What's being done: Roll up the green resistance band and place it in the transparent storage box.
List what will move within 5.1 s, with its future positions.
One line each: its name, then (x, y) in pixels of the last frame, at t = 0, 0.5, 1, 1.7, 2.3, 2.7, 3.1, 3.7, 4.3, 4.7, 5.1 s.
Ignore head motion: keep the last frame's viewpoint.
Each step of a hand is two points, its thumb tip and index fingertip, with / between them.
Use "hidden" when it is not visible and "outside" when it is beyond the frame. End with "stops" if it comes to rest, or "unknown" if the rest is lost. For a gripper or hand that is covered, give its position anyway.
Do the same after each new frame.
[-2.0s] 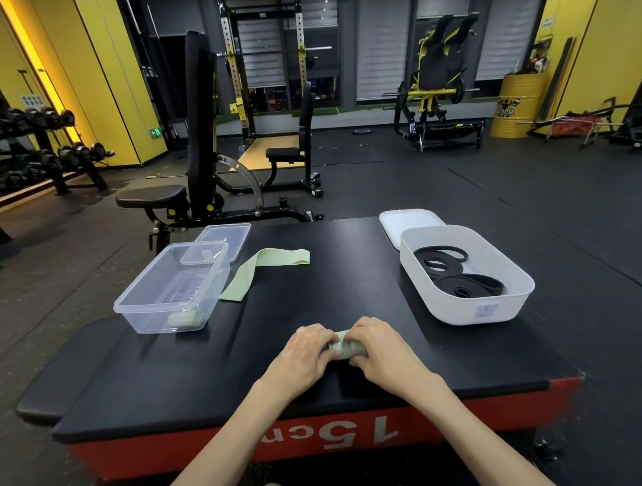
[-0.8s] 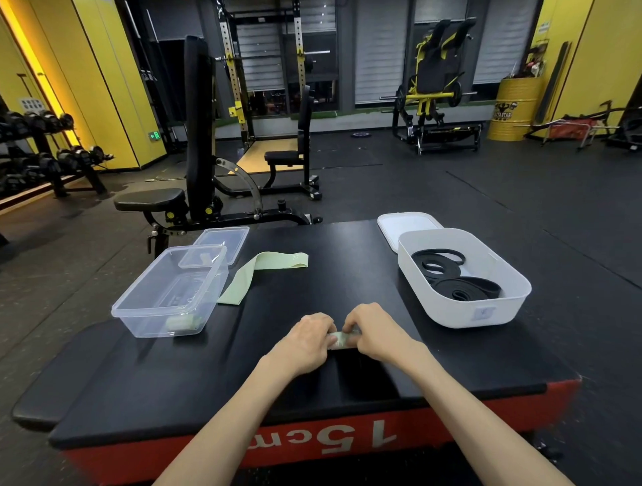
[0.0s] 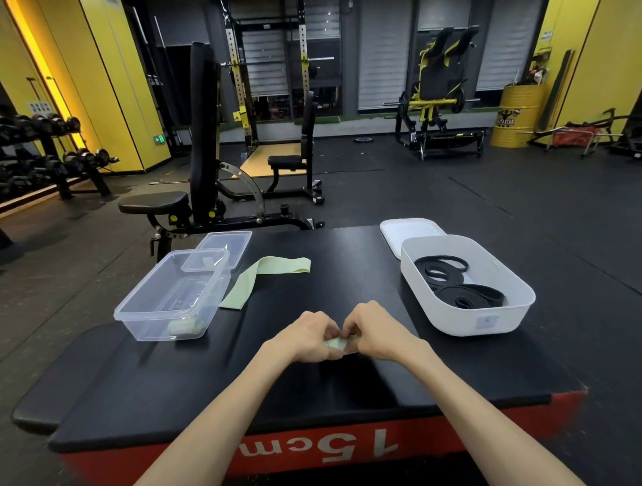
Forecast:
light green resistance band: (339, 345) (306, 329) (239, 296) (159, 311) (152, 325) stops
light green resistance band: (259, 268) (259, 268) (259, 268) (259, 268) (259, 268) (259, 268) (259, 268) (262, 264) (279, 260) (296, 237) (321, 236)
left hand: (341, 354)/(342, 342) (308, 337)/(309, 326) (239, 303)/(238, 295) (143, 315)/(162, 309) (140, 315)/(153, 324) (139, 314)/(155, 322) (153, 305)/(163, 310) (232, 296)/(240, 294) (271, 240)/(281, 240) (291, 198)/(290, 192) (290, 208)/(320, 218)
right hand: (342, 344)/(341, 342) (309, 325)/(308, 318) (283, 305)/(280, 296) (261, 308)/(267, 292) (261, 307)/(266, 292) (261, 306)/(266, 292) (261, 307)/(267, 292) (261, 305)/(267, 293) (274, 273)/(274, 250) (297, 215)/(292, 217) (314, 186)/(305, 185)

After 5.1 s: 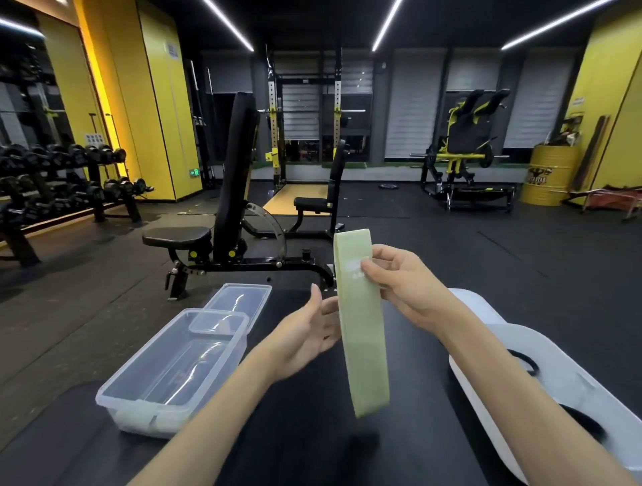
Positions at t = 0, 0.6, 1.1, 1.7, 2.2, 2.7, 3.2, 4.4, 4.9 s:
light green resistance band: (361, 323) (375, 320) (368, 339) (348, 380) (349, 380) (349, 401) (350, 410) (349, 416) (350, 418)
left hand: (326, 287)/(361, 299) (378, 322)/(386, 323) (368, 371)/(379, 363) (354, 409)/(336, 380) (355, 449)/(354, 440) (342, 464)/(345, 472) (343, 478)/(345, 478) outside outside
right hand: (360, 264)/(349, 261) (363, 249)/(351, 246) (358, 254)/(350, 252) (360, 331)/(365, 320) (358, 446)/(351, 437) (358, 475)/(356, 482) outside outside outside

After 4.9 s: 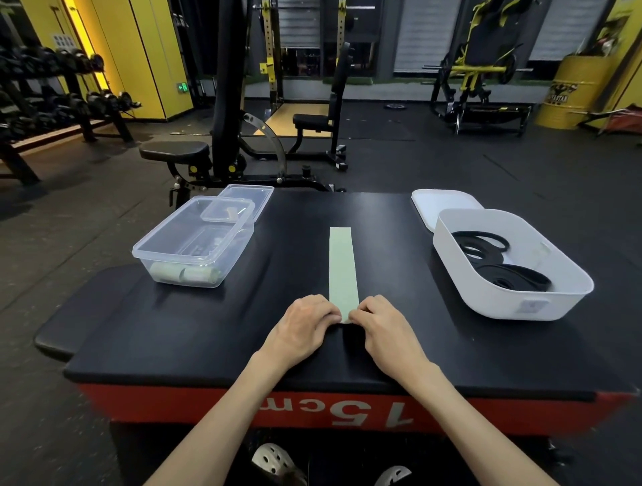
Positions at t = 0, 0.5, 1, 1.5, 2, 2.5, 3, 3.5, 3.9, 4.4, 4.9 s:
right hand: (371, 328)/(357, 326) (359, 320)/(353, 324) (357, 323)/(352, 324) (358, 326)/(350, 327) (357, 324)/(351, 326) (354, 327)/(350, 323) (356, 330)/(352, 329) (357, 326)/(352, 327) (360, 323)/(354, 326) (352, 326)/(352, 326) (357, 322)/(353, 323)

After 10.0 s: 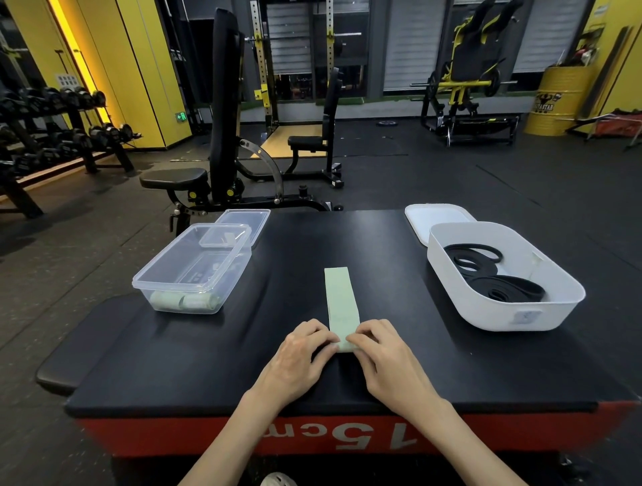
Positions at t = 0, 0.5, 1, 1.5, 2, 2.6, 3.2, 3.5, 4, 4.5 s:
left hand: (338, 343)/(339, 341) (339, 348)/(341, 341) (337, 337)/(340, 335) (339, 341)/(341, 335) (336, 344)/(340, 342) (341, 337)/(340, 334) (338, 339)/(341, 334) (337, 333)/(340, 328) (334, 334)/(337, 326) (336, 341)/(336, 334)
right hand: (356, 353)/(350, 345) (356, 351)/(347, 343) (359, 357)/(348, 348) (355, 348)/(346, 344) (365, 364)/(350, 356) (360, 362)/(348, 356) (358, 350)/(348, 337) (357, 351)/(345, 342) (354, 339)/(344, 327) (365, 345)/(347, 343)

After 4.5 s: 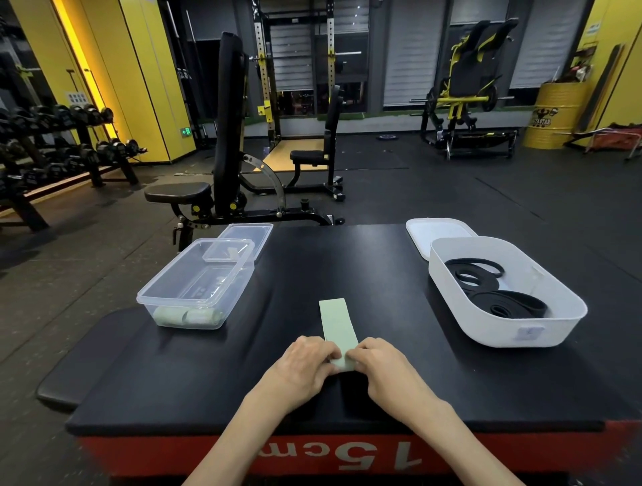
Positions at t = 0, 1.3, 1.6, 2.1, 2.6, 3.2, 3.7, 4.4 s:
left hand: (339, 358)/(338, 350) (336, 351)/(333, 352) (339, 348)/(335, 348) (336, 346)/(334, 341) (335, 346)/(335, 337) (335, 361)/(337, 353) (333, 354)/(338, 347) (334, 359)/(335, 358)
right hand: (368, 362)/(349, 359) (358, 368)/(348, 355) (359, 356)/(348, 355) (354, 340)/(347, 343) (357, 345)/(349, 347) (355, 364)/(344, 361) (351, 357)/(336, 357) (353, 358)/(342, 351)

